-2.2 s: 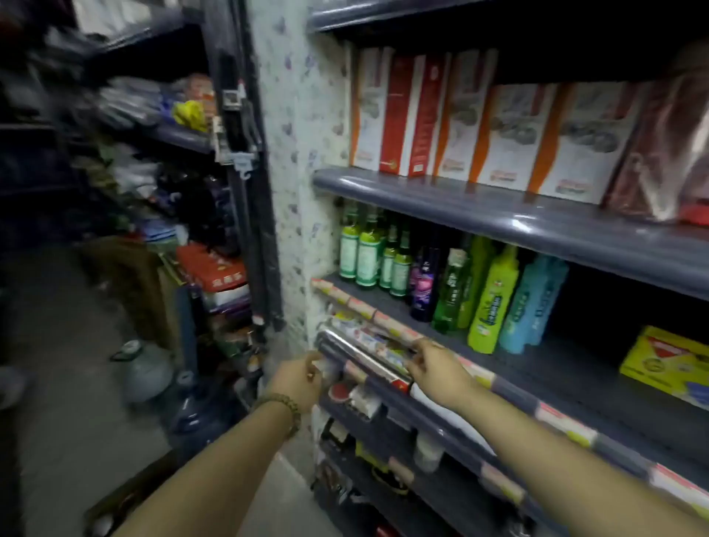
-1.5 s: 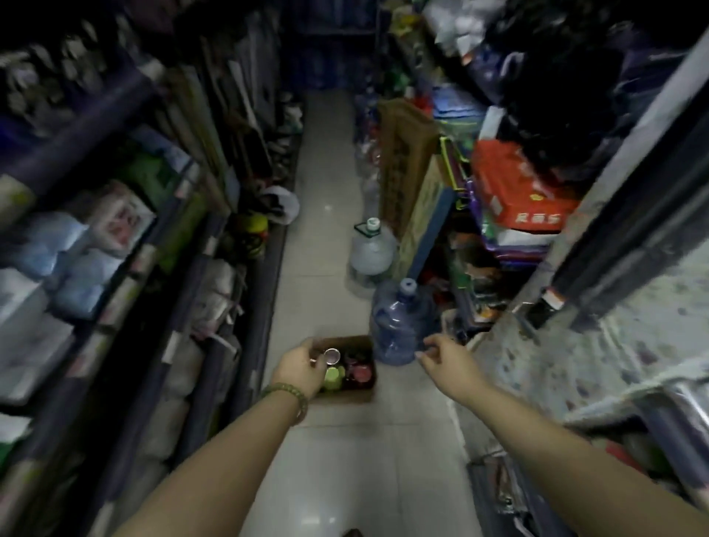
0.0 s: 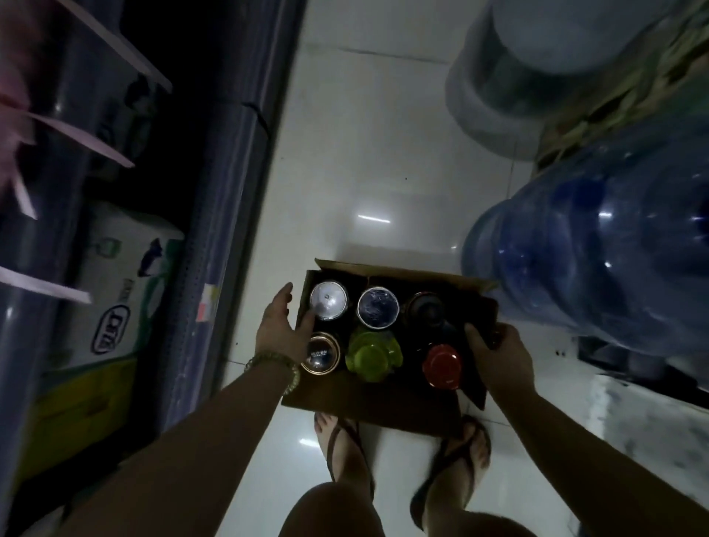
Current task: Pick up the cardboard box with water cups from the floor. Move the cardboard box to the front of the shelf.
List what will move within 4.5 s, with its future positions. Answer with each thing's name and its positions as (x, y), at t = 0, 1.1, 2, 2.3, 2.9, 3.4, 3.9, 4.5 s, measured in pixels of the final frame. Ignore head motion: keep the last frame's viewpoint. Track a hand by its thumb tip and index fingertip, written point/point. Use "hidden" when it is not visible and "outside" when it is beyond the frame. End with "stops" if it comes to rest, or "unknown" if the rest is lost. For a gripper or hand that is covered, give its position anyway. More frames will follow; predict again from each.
open cardboard box: (388, 345) (399, 382) hidden hidden hidden hidden hidden hidden
lime green sport bottle: (373, 354) (381, 398) hidden hidden hidden hidden hidden hidden
red flask with black label: (441, 365) (464, 406) hidden hidden hidden hidden hidden hidden
clear glass bottle with silver lid: (328, 300) (328, 340) hidden hidden hidden hidden hidden hidden
glossy black flask: (378, 308) (378, 343) hidden hidden hidden hidden hidden hidden
gold flask: (320, 353) (322, 395) hidden hidden hidden hidden hidden hidden
clear brownish bottle with black and orange lid: (424, 313) (440, 345) hidden hidden hidden hidden hidden hidden
left hand: (314, 309)/(288, 283) (278, 344)/(264, 297) unknown
right hand: (465, 325)/(479, 336) (534, 361)/(561, 316) unknown

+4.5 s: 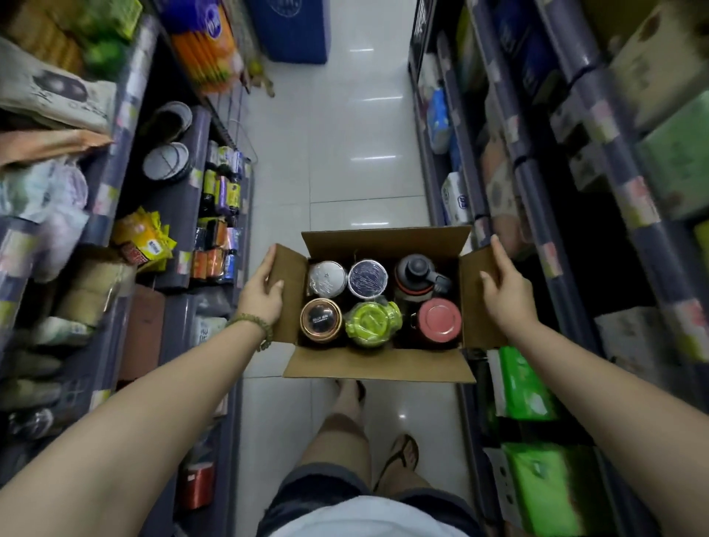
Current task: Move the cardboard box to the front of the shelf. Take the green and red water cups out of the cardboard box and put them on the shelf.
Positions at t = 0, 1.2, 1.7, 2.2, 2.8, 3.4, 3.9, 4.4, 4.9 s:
open cardboard box: (382, 303) hidden (246, 487) (297, 502) (310, 480) (310, 471) stops
lime green sport bottle: (372, 323) hidden (253, 489) (302, 495) (314, 474) (315, 461) (311, 465) (311, 465) (312, 458)
red flask with black label: (438, 321) hidden (225, 435) (265, 475) (283, 460) (282, 454) (279, 468) (279, 468) (281, 462)
clear glass bottle with silver lid: (327, 278) hidden outside (341, 520) (342, 492) (345, 484) stops
glossy black flask: (368, 279) hidden outside (311, 534) (320, 502) (319, 487) stops
gold flask: (321, 320) hidden (295, 500) (337, 484) (340, 466) (342, 454) (337, 460) stops
clear brownish bottle with black and orange lid: (415, 277) hidden (207, 504) (274, 527) (293, 497) (293, 490) stops

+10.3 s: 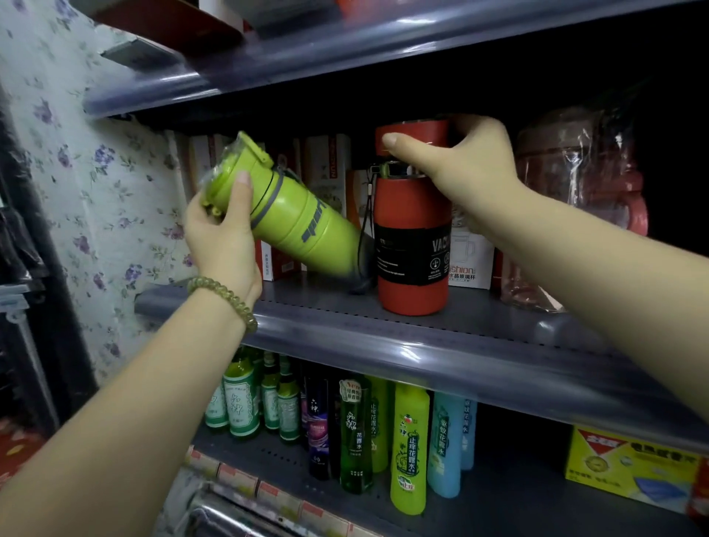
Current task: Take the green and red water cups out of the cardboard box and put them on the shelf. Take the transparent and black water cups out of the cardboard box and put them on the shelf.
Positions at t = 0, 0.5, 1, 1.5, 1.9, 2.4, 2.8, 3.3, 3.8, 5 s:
lime green sport bottle: (290, 216) (328, 206) (357, 209) (352, 208) (354, 210) (358, 207) stops
red flask with black label: (412, 219) (425, 221) (425, 224) (429, 226) (430, 226) (430, 235) stops
left hand: (250, 171)/(235, 176) (322, 114)/(296, 121) (378, 186)/(338, 141) (365, 213)/(340, 168) (371, 221)/(340, 169) (222, 463)/(199, 418) outside outside outside outside
right hand: (382, 133)/(409, 123) (407, 136)/(427, 131) (403, 154)/(422, 146) (407, 184)/(432, 162) (401, 190)/(428, 167) (287, 481)/(310, 400) outside outside outside outside

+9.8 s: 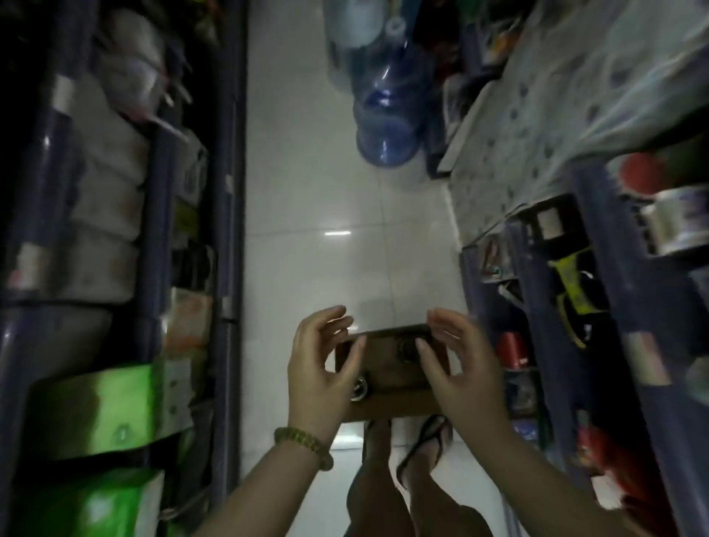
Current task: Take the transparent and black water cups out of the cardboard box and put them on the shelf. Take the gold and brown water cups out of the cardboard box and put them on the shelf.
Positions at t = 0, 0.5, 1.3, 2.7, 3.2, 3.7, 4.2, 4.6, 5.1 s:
left hand: (360, 342)/(346, 310) (366, 380)/(349, 363) (364, 396)/(352, 370) unknown
right hand: (415, 346)/(427, 313) (390, 371)/(400, 351) (398, 358)/(410, 335) unknown

